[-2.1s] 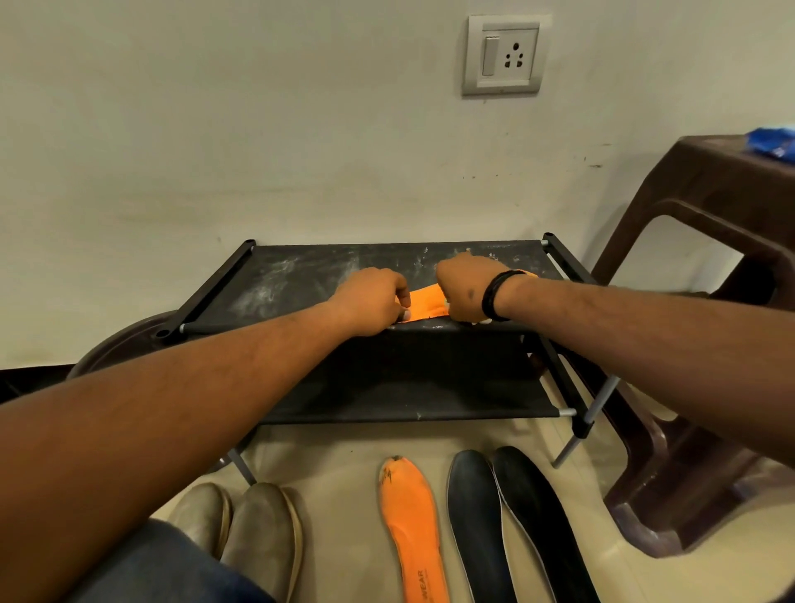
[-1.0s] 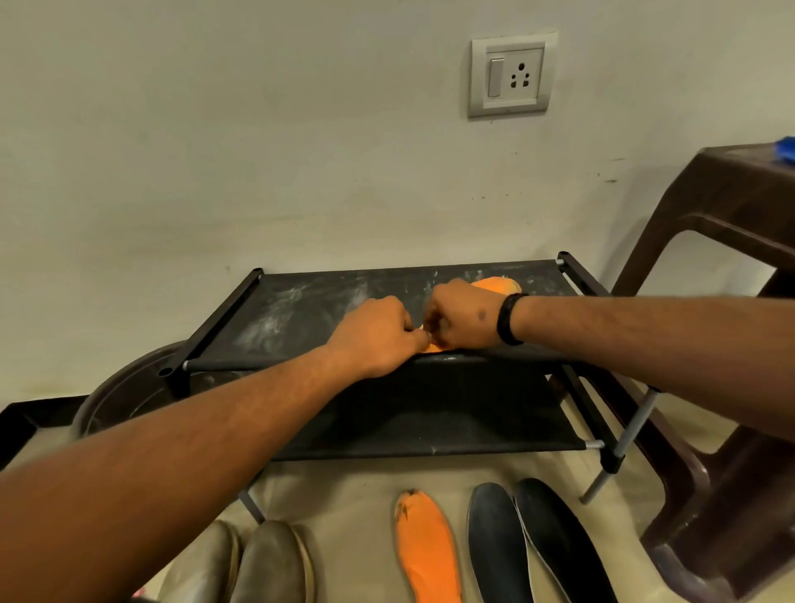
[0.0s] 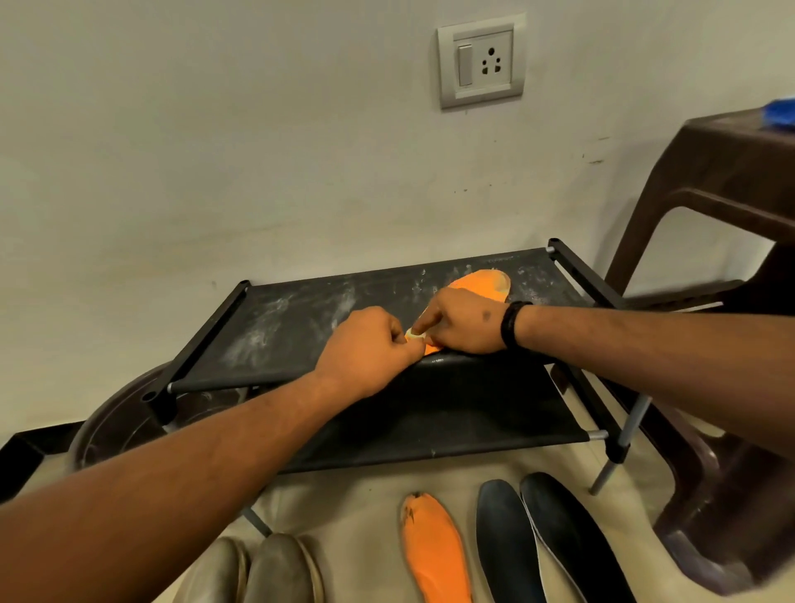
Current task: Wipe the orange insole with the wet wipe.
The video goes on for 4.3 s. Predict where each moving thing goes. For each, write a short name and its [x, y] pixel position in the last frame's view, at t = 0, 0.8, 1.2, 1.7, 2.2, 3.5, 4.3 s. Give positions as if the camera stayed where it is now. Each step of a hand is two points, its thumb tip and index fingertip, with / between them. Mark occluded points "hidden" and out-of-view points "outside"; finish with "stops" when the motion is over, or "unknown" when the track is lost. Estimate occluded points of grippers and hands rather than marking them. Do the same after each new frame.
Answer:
orange insole: [471, 287] [442, 324] [442, 324] [461, 289] [441, 321] [446, 319] [434, 334]
wet wipe: [414, 334] [441, 307] [432, 305] [413, 333] [449, 312] [462, 306] [454, 327]
left hand: [419, 341]/[396, 362] [420, 341]/[399, 364] [420, 340]/[399, 365] [419, 340]/[395, 365] [419, 342]/[393, 366] [433, 344]/[413, 345] [430, 341]/[413, 350]
right hand: [436, 333]/[415, 334] [461, 302]/[436, 299] [444, 306]/[441, 304] [446, 324]/[443, 344] [467, 317]/[458, 324] [470, 298]/[463, 297] [455, 307]/[445, 311]

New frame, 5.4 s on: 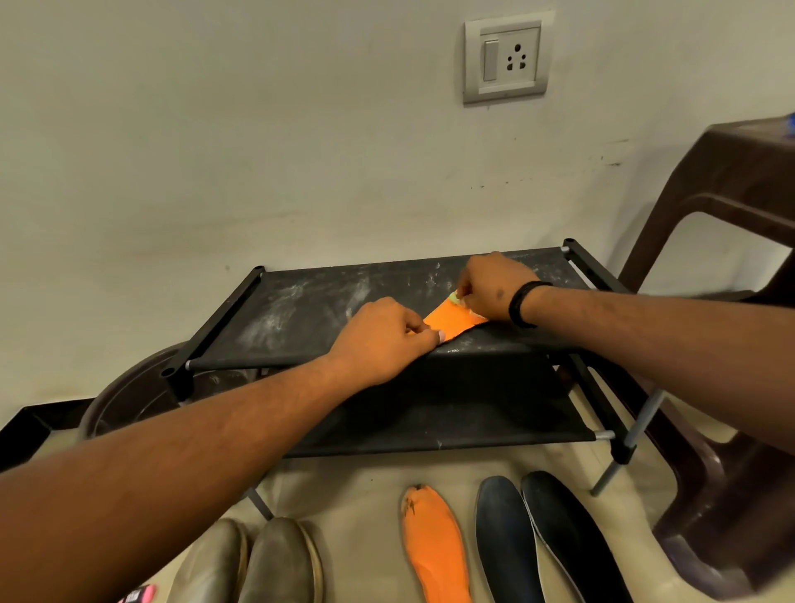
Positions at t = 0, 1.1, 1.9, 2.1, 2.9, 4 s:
orange insole: [456, 316] [447, 320] [446, 321] [488, 280] [449, 322] [442, 320]
wet wipe: [456, 297] [451, 309] [451, 310] [426, 326] [450, 300] [454, 325]
left hand: [441, 328]/[429, 345] [435, 329]/[415, 348] [434, 326]/[405, 325] [432, 328]/[407, 329] [423, 331]/[399, 351] [442, 330]/[409, 348]
right hand: [466, 297]/[459, 298] [454, 313]/[447, 312] [456, 308]/[451, 309] [448, 316]/[442, 318] [440, 307]/[446, 310] [462, 321]/[461, 335]

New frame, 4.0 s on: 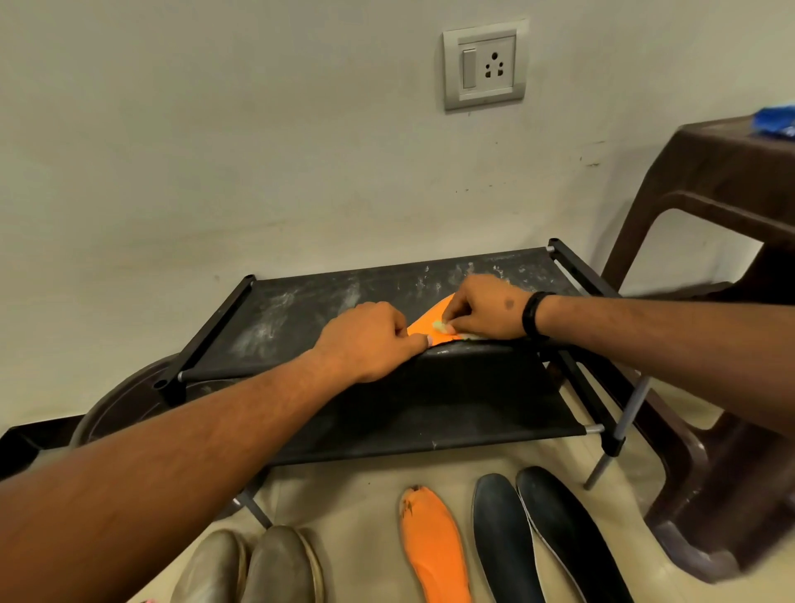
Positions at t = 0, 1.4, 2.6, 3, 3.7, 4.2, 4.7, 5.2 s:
orange insole: [431, 322] [435, 324] [484, 290] [440, 323] [441, 321] [431, 335] [438, 322] [434, 318]
wet wipe: [443, 327] [449, 326] hidden [441, 305] [445, 302] [413, 322] [466, 321] [453, 314]
left hand: [431, 333]/[400, 351] [424, 333]/[398, 351] [425, 331]/[403, 345] [423, 329]/[409, 334] [426, 331]/[410, 344] [425, 328]/[398, 347] [431, 335]/[427, 330] [446, 340]/[436, 343]
right hand: [451, 323]/[450, 336] [461, 322]/[469, 332] [422, 320]/[426, 328] [444, 302]/[446, 305] [443, 304]/[450, 312] [422, 318]/[421, 327] [445, 305]/[448, 315] [455, 312]/[452, 314]

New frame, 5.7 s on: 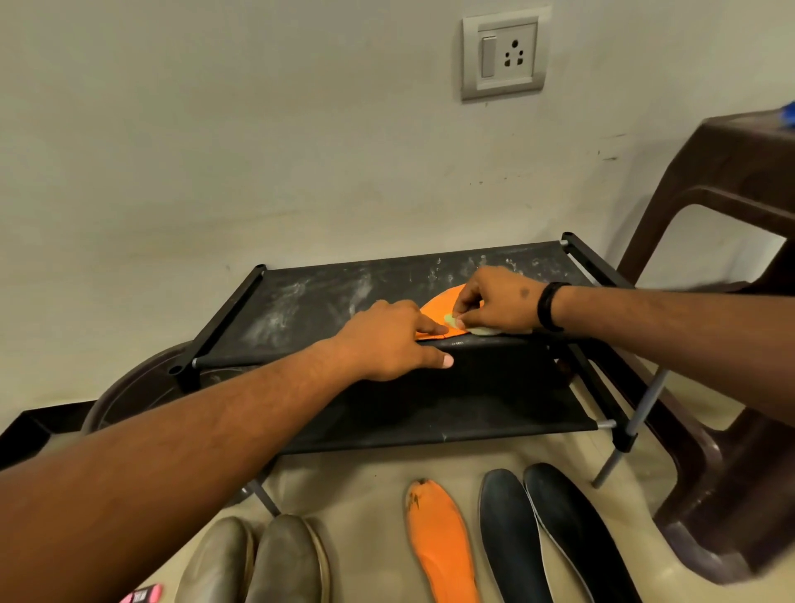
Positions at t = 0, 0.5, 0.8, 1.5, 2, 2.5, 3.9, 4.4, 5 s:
orange insole: [437, 311] [439, 310] [440, 311] [440, 316] [434, 323] [431, 332] [440, 318] [442, 317] [432, 312]
wet wipe: [457, 323] [455, 325] [455, 326] [472, 315] [441, 315] [425, 317] [456, 297] [491, 305] [440, 327]
left hand: [451, 357]/[447, 327] [453, 355]/[451, 327] [453, 355]/[448, 326] [453, 357]/[431, 331] [453, 360]/[427, 339] [452, 358]/[414, 350] [457, 358]/[410, 349] stops
right hand: [464, 311]/[463, 316] [465, 317]/[466, 324] [466, 316]/[466, 322] [456, 306]/[456, 308] [447, 307]/[444, 308] [436, 310]/[433, 314] [457, 291]/[455, 293] [467, 286]/[467, 289] [457, 315]/[455, 319]

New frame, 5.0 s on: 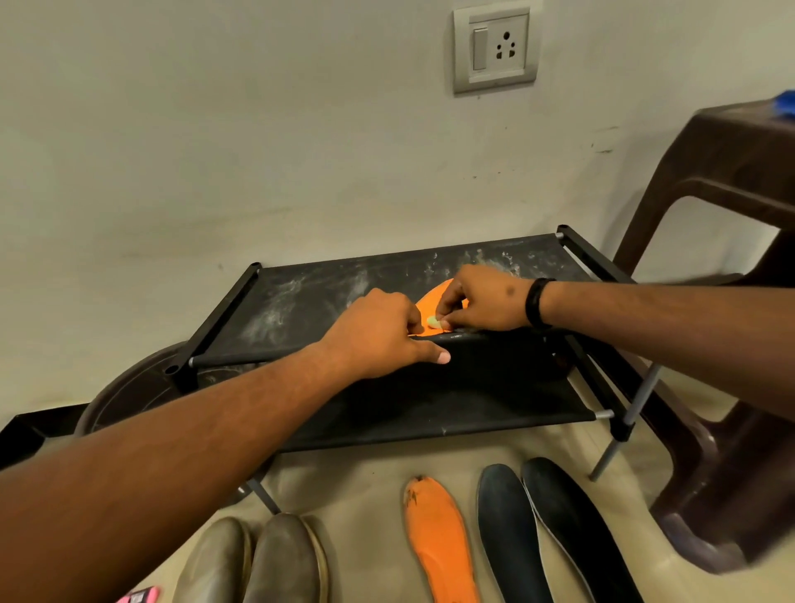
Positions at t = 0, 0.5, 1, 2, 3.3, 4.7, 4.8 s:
wet wipe: [436, 323] [505, 304] [475, 296] [428, 305] [449, 307] [417, 305] [440, 297]
left hand: [451, 352]/[403, 348] [454, 353]/[411, 346] [452, 352]/[409, 346] [455, 352]/[411, 344] [426, 324]/[418, 339] [432, 348]/[427, 329] [433, 349]/[426, 327]
right hand: [453, 311]/[451, 315] [483, 289]/[480, 291] [472, 298]/[472, 304] [446, 295]/[446, 303] [456, 304]/[458, 310] [421, 303]/[427, 305] [441, 297]/[450, 296]

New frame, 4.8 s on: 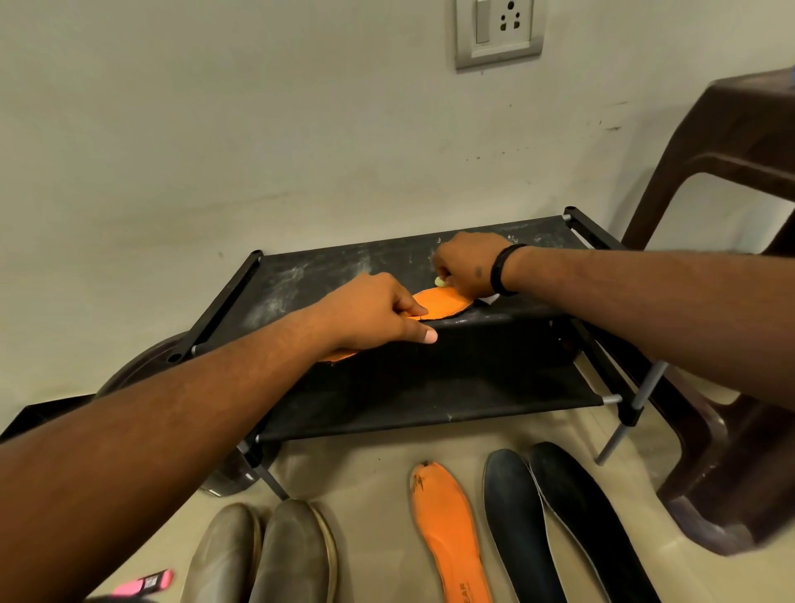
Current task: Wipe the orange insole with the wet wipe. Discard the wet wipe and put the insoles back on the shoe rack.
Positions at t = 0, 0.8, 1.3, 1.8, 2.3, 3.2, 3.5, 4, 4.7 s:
orange insole: [430, 303] [422, 303] [419, 309] [381, 323] [412, 278] outside outside [383, 575] [379, 552]
wet wipe: [442, 281] [472, 299] [426, 300] [445, 297] [465, 261] outside outside outside [401, 545]
left hand: [436, 333]/[429, 312] [438, 336]/[405, 329] [440, 319]/[394, 328] [402, 303]/[383, 295] [413, 218]/[398, 242] [358, 594]/outside [352, 601]/[354, 600] [358, 571]/[345, 585] [389, 542]/[397, 577]
right hand: [444, 281]/[453, 280] [456, 285]/[461, 292] [410, 286]/[408, 295] [421, 272]/[426, 280] [450, 203]/[452, 211] outside outside outside [395, 558]/[398, 558]

